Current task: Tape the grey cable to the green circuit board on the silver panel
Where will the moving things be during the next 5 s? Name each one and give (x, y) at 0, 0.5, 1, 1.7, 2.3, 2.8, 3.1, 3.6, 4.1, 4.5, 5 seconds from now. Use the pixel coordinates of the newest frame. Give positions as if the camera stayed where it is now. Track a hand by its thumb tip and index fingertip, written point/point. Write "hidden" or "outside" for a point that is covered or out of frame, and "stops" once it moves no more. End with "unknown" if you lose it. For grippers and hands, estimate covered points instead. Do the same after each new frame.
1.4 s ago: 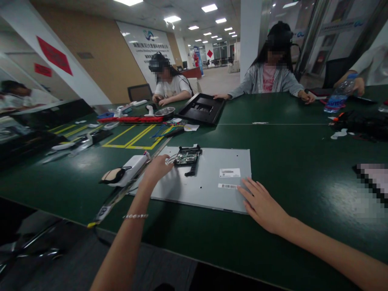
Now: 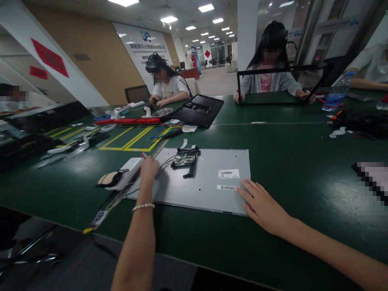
silver panel: (200, 179) (201, 179) (213, 182) (231, 186) (258, 191) (268, 195) (272, 196) (268, 194) stops
green circuit board in black bracket: (185, 160) (185, 160) (185, 160) (185, 160) (185, 160) (185, 160) (185, 160) (185, 160) (249, 172) (256, 179) (261, 180)
right hand: (244, 206)/(237, 190) (260, 169)/(255, 161) (287, 171)/(277, 164) (316, 172)/(300, 166) (343, 178)/(337, 168) (320, 191)/(323, 176) (317, 194)/(322, 179) (277, 183)/(274, 163) (264, 185)/(257, 169) (272, 193)/(269, 188) (272, 186)/(265, 176)

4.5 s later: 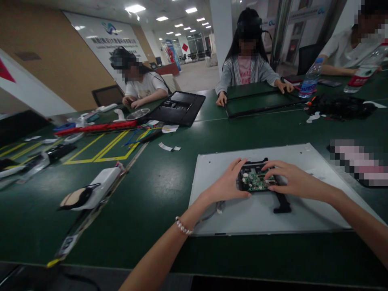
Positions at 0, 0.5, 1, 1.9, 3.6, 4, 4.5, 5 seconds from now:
short white tape strip: (176, 149) (176, 149) (176, 149) (176, 149) (201, 143) (248, 157) (244, 161) (243, 161)
left hand: (250, 198)/(248, 159) (245, 180)/(246, 149) (264, 233)/(263, 167) (245, 196)/(240, 158) (210, 145)/(211, 143) (247, 159)/(251, 158) (243, 163)/(244, 166) (242, 164)/(241, 167)
right hand: (271, 188)/(267, 183) (271, 182)/(263, 172) (266, 191)/(260, 179) (272, 179)/(267, 157) (270, 192)/(263, 158) stops

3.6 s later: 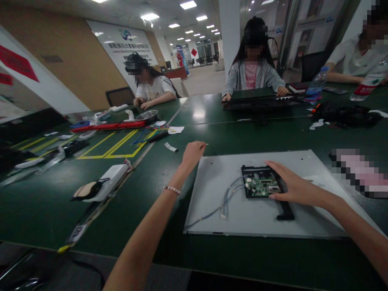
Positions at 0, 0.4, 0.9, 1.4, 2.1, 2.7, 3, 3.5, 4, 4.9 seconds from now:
long white tape strip: (171, 147) (171, 147) (171, 147) (171, 147) (171, 147) (201, 136) (222, 128) (287, 177) (282, 201) (284, 201)
short white tape strip: (206, 145) (252, 160) (248, 164) (247, 163) stops
left hand: (214, 147)/(215, 145) (251, 162)/(254, 162) (246, 166)/(247, 169) (245, 167)/(244, 170) (199, 143)/(200, 142) (175, 144)/(177, 144) (211, 131)/(215, 129) (274, 181)/(283, 183) (273, 214)/(277, 208) (272, 212)/(280, 211)
right hand: (273, 196)/(266, 162) (271, 194)/(265, 161) (270, 195)/(266, 162) (270, 195)/(266, 162) (271, 188)/(267, 160) (273, 179)/(269, 157) (283, 161)/(279, 152) (287, 178)/(282, 176) (286, 198)/(285, 199) (290, 200)/(284, 204)

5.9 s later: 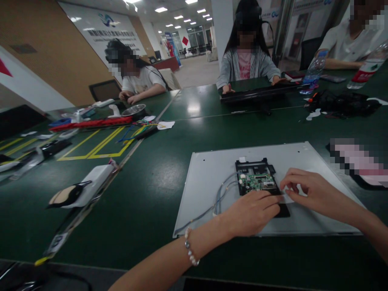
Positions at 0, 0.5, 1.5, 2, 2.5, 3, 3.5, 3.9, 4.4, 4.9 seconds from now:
silver panel: (260, 188) (260, 188) (260, 188) (260, 188) (253, 190) (224, 190) (203, 189) (192, 184) (177, 177) (177, 178)
long white tape strip: (286, 198) (282, 200) (289, 198) (278, 198) (273, 198) (273, 198) (273, 198) (273, 198) (273, 198) hidden
left hand: (273, 214)/(277, 212) (273, 213)/(275, 211) (272, 213)/(284, 203) (276, 219)/(288, 208) (299, 257)/(306, 242) (313, 271)/(313, 235) (297, 242)/(285, 204) (272, 219)/(267, 190) (242, 199)/(241, 173) (191, 191)/(184, 168)
right hand: (289, 191)/(284, 195) (289, 200)/(285, 201) (300, 175)/(296, 175) (333, 166)/(330, 165) unknown

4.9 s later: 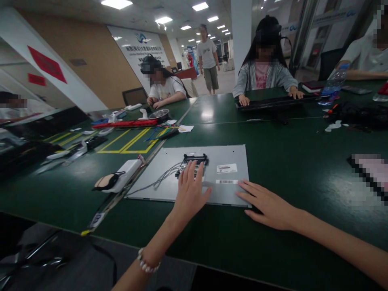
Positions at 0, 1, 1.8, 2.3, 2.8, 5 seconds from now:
silver panel: (197, 173) (197, 173) (197, 173) (197, 176) (209, 183) (277, 185)
green circuit board in black bracket: (193, 166) (178, 159) (179, 156) stops
left hand: (208, 186)/(204, 165) (182, 159)/(181, 159) unknown
right hand: (248, 215)/(237, 194) (248, 215)/(237, 195) (247, 215)/(236, 195) (250, 216)/(238, 199) (272, 180)/(268, 167) unknown

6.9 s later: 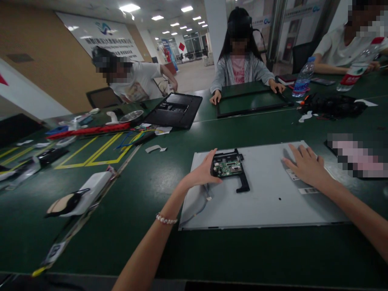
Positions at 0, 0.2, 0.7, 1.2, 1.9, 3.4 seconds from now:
green circuit board in black bracket: (227, 166) (229, 166) (247, 177) (251, 179) (255, 183) (255, 184)
long white tape strip: (153, 148) (153, 148) (153, 148) (153, 148) (153, 148) (151, 156)
left hand: (221, 183)/(216, 149) (224, 181)/(218, 148) (237, 198)/(235, 156) (238, 198)/(234, 159) (242, 203)/(238, 162) (149, 157)/(142, 158)
right hand: (286, 160)/(290, 147) (286, 160)/(290, 146) (287, 160)/(290, 147) (287, 164)/(289, 151) (287, 164)/(286, 151) (286, 167)/(286, 155)

